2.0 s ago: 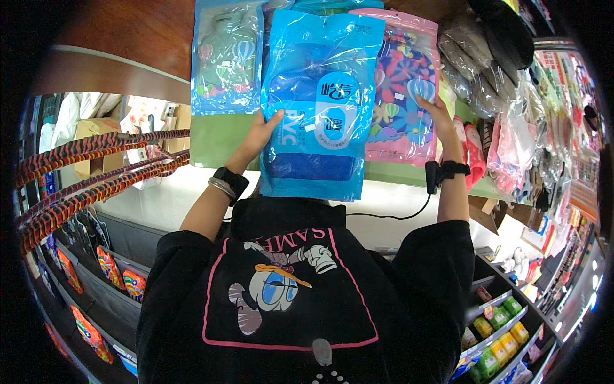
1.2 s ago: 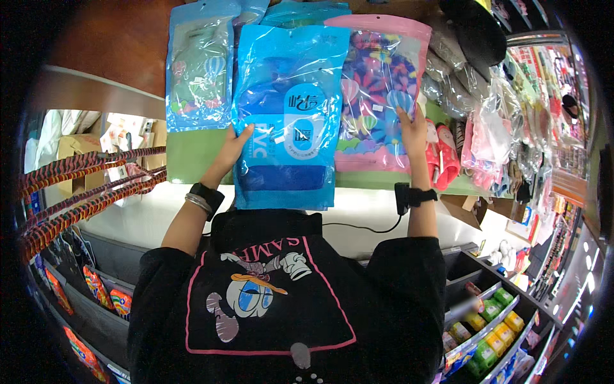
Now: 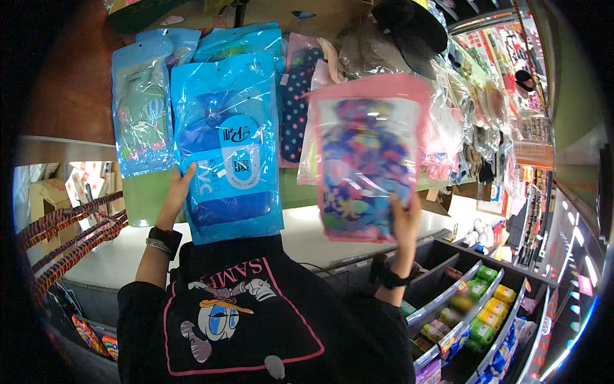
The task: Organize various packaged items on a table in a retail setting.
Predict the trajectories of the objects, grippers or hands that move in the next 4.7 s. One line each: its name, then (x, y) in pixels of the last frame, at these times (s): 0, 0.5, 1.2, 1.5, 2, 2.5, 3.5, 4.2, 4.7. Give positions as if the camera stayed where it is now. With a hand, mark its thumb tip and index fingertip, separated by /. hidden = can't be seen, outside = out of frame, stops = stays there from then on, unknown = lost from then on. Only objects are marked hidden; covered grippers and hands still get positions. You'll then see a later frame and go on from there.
pink floral hot water bottle pack: (367, 160) (486, 138) (437, 124) stops
stack of blue hot water bottle packs: (228, 150) (225, 152) (229, 149) (229, 149) (217, 166) (146, 188) (227, 157) (156, 167) (153, 163)
left hand: (192, 162)/(188, 156) (191, 163)/(184, 159) (195, 160)/(189, 154) (197, 161)/(193, 153) (187, 160)/(182, 150) (142, 175)/(159, 164) (196, 161)/(183, 142) (165, 181)/(167, 168) (160, 175)/(161, 161)
right hand: (395, 192)/(402, 182) (486, 154)/(490, 156) (320, 150)/(323, 139) (263, 158)/(272, 146) (236, 185)/(240, 159) (207, 250)/(190, 223) (269, 159)/(271, 152) (207, 245)/(190, 211) (211, 237)/(196, 209)

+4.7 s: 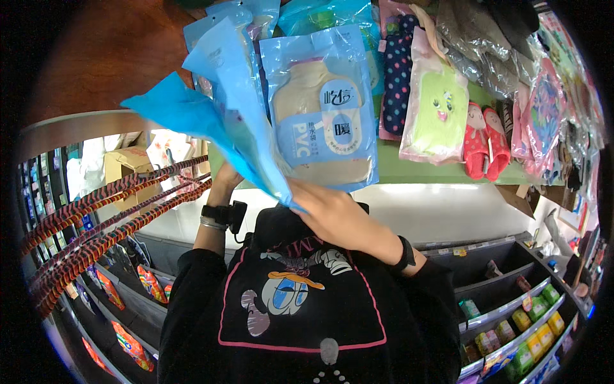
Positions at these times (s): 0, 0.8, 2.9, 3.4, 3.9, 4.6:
stack of blue hot water bottle packs: (240, 130) (319, 106) hidden hidden hidden (281, 136)
green hot water bottle in blue pack: (331, 16) (331, 16) (335, 60) (352, 37) (420, 47) (313, 117)
left hand: (248, 141)/(249, 128) (284, 114)/(272, 108) unknown
right hand: (300, 208)/(286, 178) (357, 107)/(368, 96) (306, 98)/(306, 91) (355, 72)/(346, 58) (451, 68)/(433, 31) (333, 174)/(310, 144)

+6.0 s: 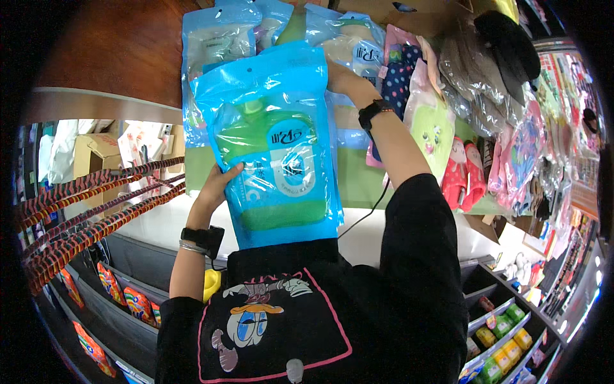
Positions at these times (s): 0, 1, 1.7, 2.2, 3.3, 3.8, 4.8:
stack of blue hot water bottle packs: (328, 144) (243, 121) (230, 100) (316, 139) (293, 83) (269, 78) (269, 82)
green hot water bottle in blue pack: (276, 154) (264, 195) (253, 182) (264, 156) (257, 70) (235, 85) (236, 83)
beige hot water bottles in pale blue packs: (350, 58) (348, 60) (347, 62) (391, 70) (263, 179) (264, 186) (263, 181)
pink packs of green and polka-dot hot water bottles: (422, 115) (422, 115) (422, 115) (422, 115) (422, 115) (422, 115) (427, 132)
left hand: (241, 162)/(239, 150) (227, 213)/(222, 191) (225, 209)/(220, 188) (232, 167)/(233, 157) (220, 170)/(225, 158) (228, 171)/(228, 154) (229, 172)/(228, 155)
right hand: (315, 70)/(307, 64) (315, 83)/(317, 72) (317, 86)/(315, 78) (399, 90)/(394, 64) (226, 204)/(218, 192) (327, 165)/(329, 149) (403, 126)/(418, 97)

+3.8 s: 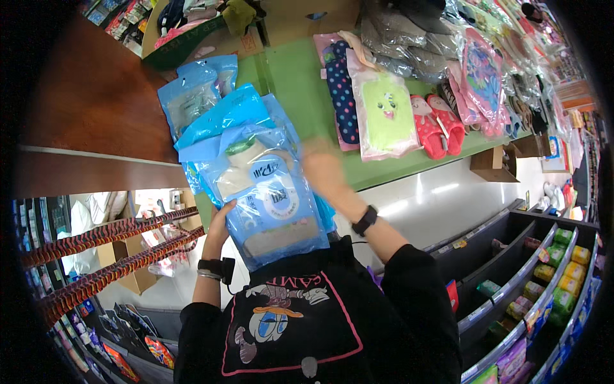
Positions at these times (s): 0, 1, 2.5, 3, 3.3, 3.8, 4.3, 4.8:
stack of blue hot water bottle packs: (240, 113) (241, 116) (242, 111) (243, 113) (243, 116) (241, 127) (242, 120) (237, 124)
pink packs of green and polka-dot hot water bottles: (376, 104) (382, 99) (384, 161) (463, 160) (525, 128) (482, 61) (486, 57) (486, 57)
peach fabric headband: (357, 48) (357, 48) (357, 48) (357, 48) (357, 48) (357, 48) (357, 48) (360, 103)
right hand: (307, 159)/(303, 145) (363, 105)/(361, 76) (422, 192)/(425, 184) (488, 206)/(487, 208) (542, 146)/(541, 150) (469, 73)/(469, 67) (410, 93)/(408, 85) (369, 118)/(371, 104)

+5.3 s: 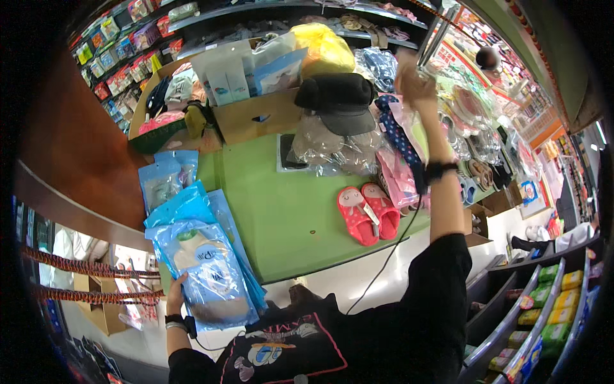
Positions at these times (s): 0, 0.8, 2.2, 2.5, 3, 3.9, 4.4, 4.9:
stack of blue hot water bottle packs: (197, 213) (194, 218) (194, 214) (195, 216) (192, 217) (187, 208) (197, 208) (250, 194)
green hot water bottle in blue pack: (176, 215) (176, 222) (178, 218) (178, 221) (177, 221) (178, 210) (188, 210) (230, 147)
beige hot water bottles in pale blue packs: (208, 275) (209, 280) (211, 277) (213, 278) (211, 281) (215, 272) (219, 278) (259, 226)
left hand: (186, 271)/(184, 266) (187, 277)/(183, 270) (186, 277)/(182, 269) (188, 278)/(184, 271) (187, 278)/(184, 271) (189, 271)/(189, 264) (195, 274)/(189, 263) (228, 224)/(220, 210)
right hand: (403, 79)/(420, 76) (294, 162)/(292, 163) (282, 167)/(278, 162) (298, 163)/(293, 150) (308, 158)/(307, 147) (250, 277)/(262, 265) (245, 283)/(252, 272) (292, 227)/(298, 226)

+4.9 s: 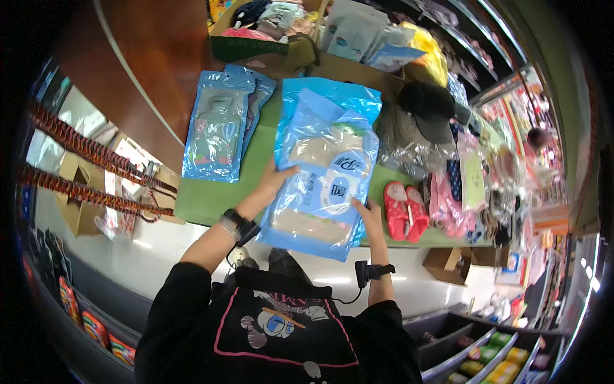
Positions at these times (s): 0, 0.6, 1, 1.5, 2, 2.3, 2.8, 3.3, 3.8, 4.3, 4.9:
stack of blue hot water bottle packs: (328, 149) (330, 141) (330, 149) (332, 151) (328, 153) (319, 159) (323, 154) (326, 151) (321, 157) (324, 148) (323, 145)
green hot water bottle in blue pack: (331, 96) (330, 89) (333, 89) (331, 93) (331, 93) (331, 93) (292, 144) (298, 138) (301, 116) (293, 128) (302, 96)
beige hot water bottles in pale blue packs: (321, 182) (330, 157) (333, 162) (336, 163) (335, 162) (342, 136) (325, 148) (333, 144) (338, 122) (330, 145) (328, 156)
left hand: (295, 167)/(287, 149) (312, 141)/(296, 128) (311, 198)/(292, 177) (302, 195)/(290, 189) (298, 191)/(292, 192) (294, 189)/(290, 192) (301, 194)/(297, 190) (301, 182)/(299, 182) (300, 177)/(292, 174) (301, 162)/(292, 157) (307, 140)/(287, 125)
right hand: (352, 198)/(353, 198) (355, 167)/(358, 171) (359, 191)/(363, 193) (361, 182)/(369, 181) (342, 207)/(335, 192) (357, 186)/(347, 171) (338, 201)/(331, 185) (334, 197)/(330, 178) (348, 172)/(340, 155) (341, 195)/(334, 177) (357, 150)/(356, 152)

